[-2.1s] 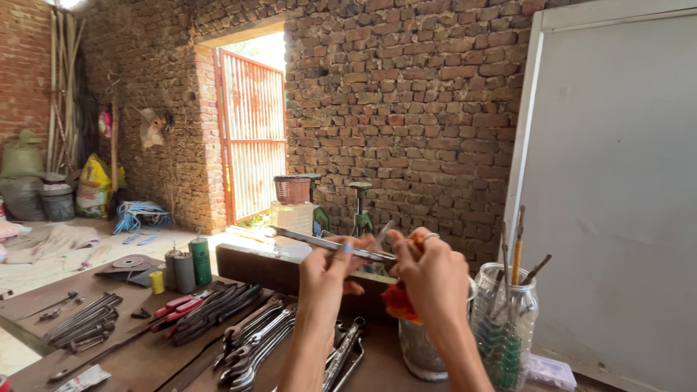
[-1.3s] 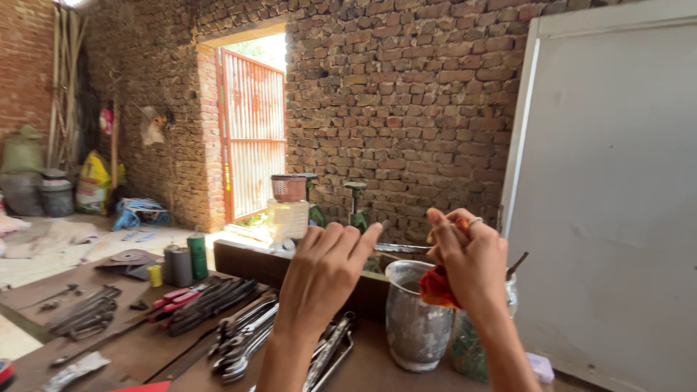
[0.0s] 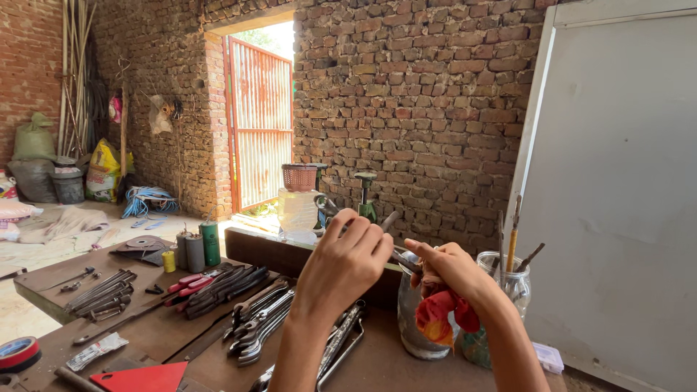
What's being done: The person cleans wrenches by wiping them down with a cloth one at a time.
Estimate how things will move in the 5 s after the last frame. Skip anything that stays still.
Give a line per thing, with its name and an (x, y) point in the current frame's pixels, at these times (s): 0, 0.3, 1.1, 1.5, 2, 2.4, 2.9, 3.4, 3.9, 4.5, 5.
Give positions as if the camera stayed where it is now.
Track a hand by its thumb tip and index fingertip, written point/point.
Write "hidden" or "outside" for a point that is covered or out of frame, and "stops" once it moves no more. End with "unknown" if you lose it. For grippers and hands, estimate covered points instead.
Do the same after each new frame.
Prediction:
red and orange cloth: (443, 310) (452, 291) (402, 233) (410, 244) (391, 270) (382, 273) (427, 244) (412, 267) (423, 281) (423, 283) (424, 277)
smaller steel ring wrench: (381, 243) (384, 245) (377, 241) (378, 245) (369, 252) (372, 247) (366, 233) (352, 227) (349, 227) (349, 226) (354, 240)
left hand: (372, 239)/(382, 236) (365, 240)/(384, 228) (367, 246)/(374, 237) (362, 253)/(360, 252) (355, 253)/(358, 249) (362, 245)/(369, 233) (357, 235)/(361, 225) (338, 228)/(347, 216) (331, 228)/(343, 220) (340, 233)/(345, 219) (338, 246)/(350, 239)
right hand: (411, 242)/(422, 279) (436, 217)/(437, 249) (399, 225)/(408, 196) (413, 216)/(420, 201) (385, 241)/(393, 220) (385, 245)/(385, 225) (456, 214)/(455, 200) (417, 225)/(424, 214) (420, 234)/(418, 222) (423, 230)/(411, 232) (419, 234)/(424, 204)

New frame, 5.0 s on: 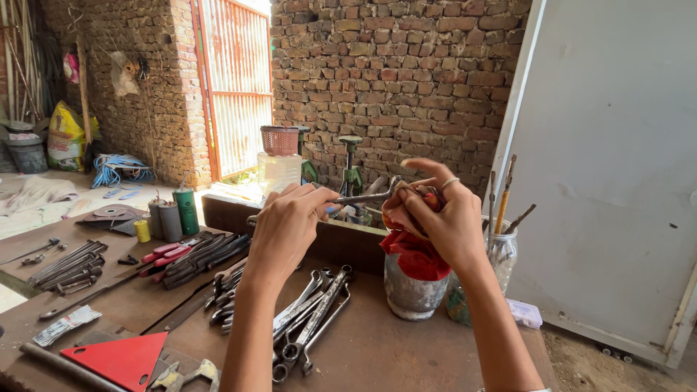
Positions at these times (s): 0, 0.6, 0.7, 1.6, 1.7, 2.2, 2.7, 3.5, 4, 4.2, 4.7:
red and orange cloth: (412, 237) (408, 237) (407, 237) (403, 247) (406, 244) (370, 239) (373, 260) (433, 222) (495, 264) (508, 275) (508, 291)
smaller steel ring wrench: (338, 201) (341, 206) (344, 204) (340, 198) (335, 195) (362, 205) (382, 196) (332, 197) (349, 199) (388, 207) (414, 207)
left hand: (320, 208)/(333, 201) (333, 210)/(338, 199) (334, 208)/(338, 198) (332, 203)/(336, 192) (322, 199)/(328, 188) (349, 213)/(361, 206) (351, 222)/(346, 214) (308, 167)/(314, 170) (318, 178)/(319, 187) (353, 178)/(356, 181) (414, 208)/(401, 211)
right hand: (407, 193)/(413, 162) (404, 195)/(410, 182) (398, 200)/(412, 185) (399, 193)/(389, 186) (410, 180)/(394, 176) (392, 181)/(381, 184) (373, 199)/(366, 200) (370, 212)/(368, 196) (467, 201)/(459, 186) (469, 214)/(463, 200) (459, 229)/(450, 220)

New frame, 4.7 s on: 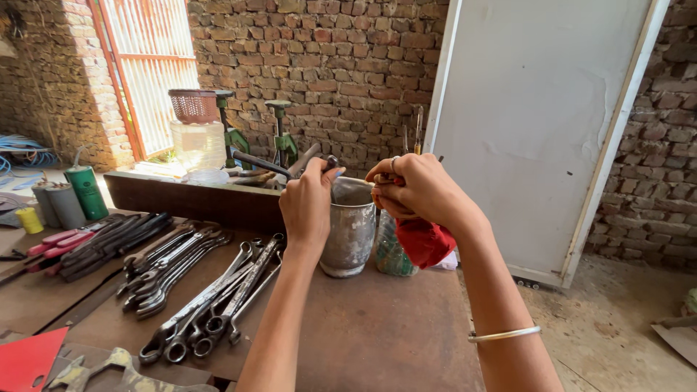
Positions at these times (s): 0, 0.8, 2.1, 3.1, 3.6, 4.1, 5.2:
red and orange cloth: (423, 237) (412, 240) (382, 242) (318, 275) (326, 268) (319, 224) (337, 204)
smaller steel ring wrench: (332, 164) (345, 182) (310, 185) (310, 185) (310, 185) hidden hidden
larger steel ring wrench: (200, 301) (200, 301) (200, 301) (200, 301) (200, 302) (223, 220) (249, 180)
left hand: (338, 167)/(327, 171) (347, 189)/(339, 187) (332, 200)/(296, 190) (263, 275)/(253, 266) (258, 275)/(256, 265) (245, 214)/(232, 220) (296, 186)/(267, 190)
right hand: (377, 184)/(369, 177) (368, 193)/(363, 182) (338, 198)/(335, 186) (266, 236)/(269, 224) (282, 221)/(289, 215) (321, 154)/(317, 155) (354, 148)/(351, 138)

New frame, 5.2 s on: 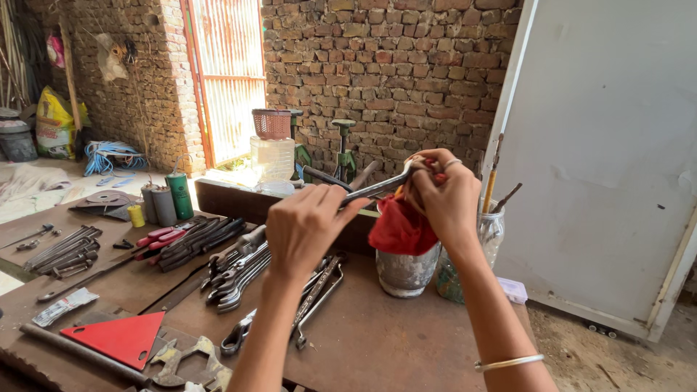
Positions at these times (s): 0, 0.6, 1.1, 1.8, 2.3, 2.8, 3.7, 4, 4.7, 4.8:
red and orange cloth: (402, 222) (393, 227) (398, 220) (397, 210) (350, 233) (371, 216) (342, 237) (339, 251) (319, 184) (319, 184)
larger steel ring wrench: (351, 197) (347, 197) (350, 196) (348, 194) (334, 199) (341, 198) (339, 204) (347, 205) (367, 187) (368, 187)
left hand: (366, 202)/(338, 204) (356, 202)/(333, 203) (359, 202)/(334, 203) (347, 188)/(337, 201) (320, 187)/(322, 169) (334, 195)/(335, 175) (352, 208)/(339, 202) (348, 205)/(336, 210) (315, 199)/(304, 159) (312, 171)/(312, 151)
right hand: (423, 169)/(420, 159) (418, 172)/(414, 166) (417, 172)/(416, 161) (421, 157)/(425, 142) (345, 196)/(344, 175) (378, 170)/(385, 151) (357, 180)/(359, 163) (362, 197)/(373, 209) (403, 168)/(410, 194) (400, 170)/(409, 201)

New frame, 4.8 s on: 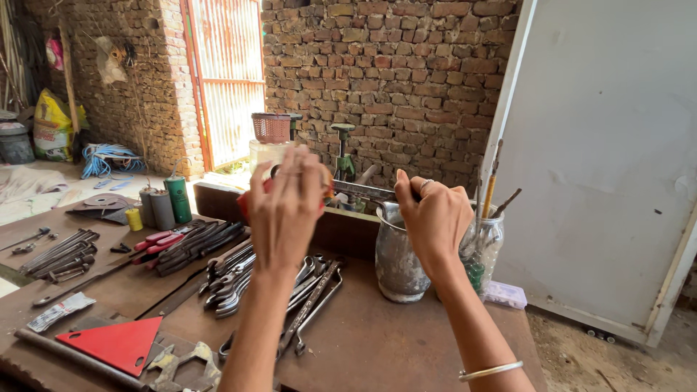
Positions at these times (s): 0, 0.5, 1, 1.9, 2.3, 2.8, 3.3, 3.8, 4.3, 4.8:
red and orange cloth: (318, 187) (227, 203) (285, 212) (304, 228) (283, 257) (274, 203) (296, 251) (307, 246) (302, 260) (297, 273)
larger steel ring wrench: (368, 192) (364, 191) (366, 193) (377, 187) (373, 187) (378, 188) (378, 191) (386, 189) (377, 198) (372, 202)
left hand: (311, 174)/(311, 154) (307, 175)/(304, 155) (270, 165)/(253, 160) (287, 180)/(292, 160) (284, 178)/(262, 183) (262, 169)/(254, 163) (291, 187)/(309, 170) (301, 180)/(302, 163) (301, 190)/(291, 172) (291, 204)/(317, 192)
right hand: (399, 174)/(408, 205) (404, 174)/(411, 197) (412, 174)/(418, 199) (423, 170)/(427, 198) (421, 171)/(425, 196) (422, 171)/(427, 196) (422, 174)/(427, 194) (426, 171)/(433, 200) (422, 173)/(427, 202) (418, 176)/(423, 206)

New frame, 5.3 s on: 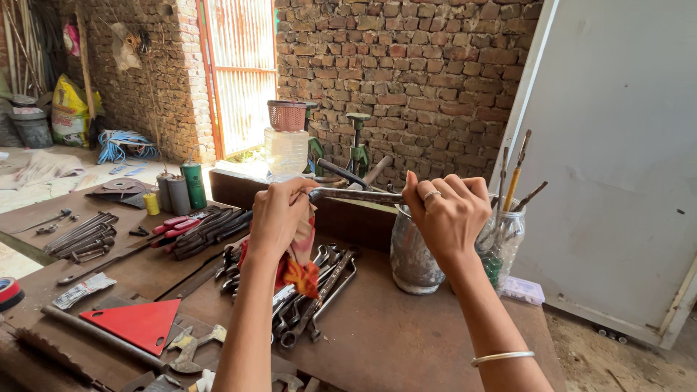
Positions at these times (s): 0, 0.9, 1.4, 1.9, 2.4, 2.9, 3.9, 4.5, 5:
red and orange cloth: (301, 256) (294, 245) (319, 242) (316, 237) (313, 242) (332, 247) (315, 253) (334, 235) (356, 226)
left hand: (303, 194)/(313, 188) (296, 179)/(302, 168) (301, 161)/(302, 151) (298, 160)/(304, 152) (322, 179)/(324, 148) (313, 183)/(315, 177) (314, 186)/(312, 182) (316, 162)/(320, 159) (337, 154)/(344, 152)
right hand: (412, 171)/(422, 203) (392, 192)/(418, 188) (388, 199)/(371, 175) (390, 196)/(384, 197) (397, 198)/(394, 199) (386, 199)/(395, 204) (389, 202)/(399, 213) (371, 209)/(374, 202) (390, 182)/(387, 186)

